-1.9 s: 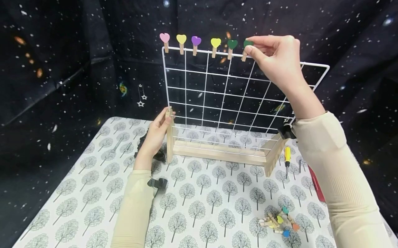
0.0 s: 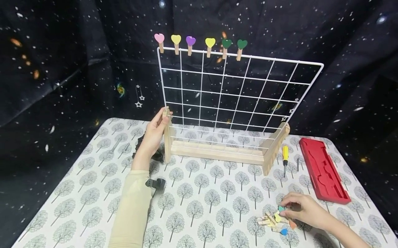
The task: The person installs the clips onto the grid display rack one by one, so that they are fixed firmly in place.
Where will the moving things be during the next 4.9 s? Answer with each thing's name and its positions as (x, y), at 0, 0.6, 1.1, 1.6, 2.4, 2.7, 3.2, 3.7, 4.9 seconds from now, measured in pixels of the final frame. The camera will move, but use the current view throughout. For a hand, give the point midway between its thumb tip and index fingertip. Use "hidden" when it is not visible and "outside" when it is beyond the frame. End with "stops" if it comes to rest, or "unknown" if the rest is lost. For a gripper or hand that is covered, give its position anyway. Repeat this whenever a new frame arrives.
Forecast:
teal heart clip: (281, 209) (279, 203) (271, 172) (265, 101) (256, 52) stops
right hand: (276, 208) (280, 202) (268, 169) (265, 96) (253, 45) (252, 48) (252, 47) (258, 52) (272, 215)

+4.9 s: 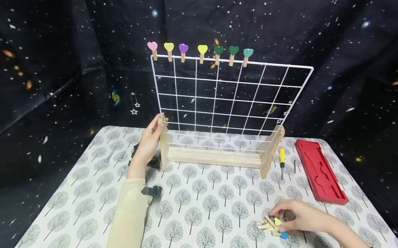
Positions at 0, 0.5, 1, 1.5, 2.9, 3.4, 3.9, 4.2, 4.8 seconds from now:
yellow heart clip: (277, 222) (278, 224) (280, 221) (269, 192) (262, 52) (259, 59) stops
right hand: (271, 218) (270, 221) (273, 220) (259, 189) (259, 46) (254, 53) (255, 52) (257, 55) (248, 122)

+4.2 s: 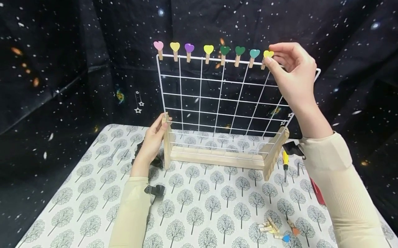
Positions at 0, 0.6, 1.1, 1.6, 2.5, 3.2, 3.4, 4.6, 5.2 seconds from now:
yellow heart clip: hidden (273, 225) (273, 225) (273, 225) (267, 222) (260, 181) (258, 156) (280, 53) (279, 60)
right hand: (264, 56) (253, 123) (261, 196) (270, 222) (262, 217) (257, 181) (254, 155) (278, 47) (275, 56)

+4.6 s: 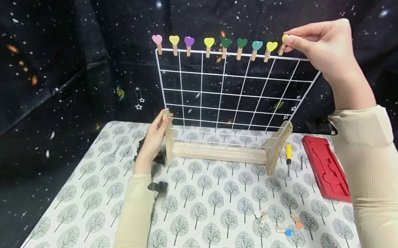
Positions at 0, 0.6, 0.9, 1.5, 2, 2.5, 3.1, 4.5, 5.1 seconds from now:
white heart clip: (259, 214) (259, 214) (259, 214) (259, 214) (259, 214) (259, 214) (262, 219) (286, 109) (303, 50)
right hand: (281, 39) (279, 48) (279, 49) (295, 81) (269, 165) (255, 207) (250, 215) (280, 106) (302, 44)

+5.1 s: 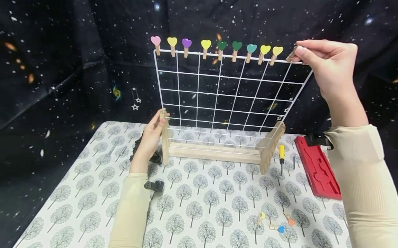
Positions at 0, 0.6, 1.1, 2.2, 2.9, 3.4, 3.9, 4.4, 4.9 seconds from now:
white heart clip: (294, 54) (286, 58) stops
pale yellow heart clip: (261, 218) (261, 218) (261, 218) (261, 218) (262, 218) (264, 213) (268, 182) (282, 122) (311, 61)
right hand: (293, 49) (282, 52) (282, 52) (252, 184) (253, 218) (256, 214) (261, 182) (283, 119) (314, 55)

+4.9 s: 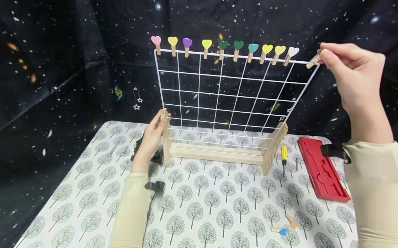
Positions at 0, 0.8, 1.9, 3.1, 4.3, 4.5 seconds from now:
pale yellow heart clip: (314, 60) (303, 55) stops
orange heart clip: (291, 222) (291, 222) (291, 222) (291, 222) (290, 211) (285, 206)
right hand: (318, 54) (301, 48) (299, 53) (281, 201) (286, 212) (284, 204)

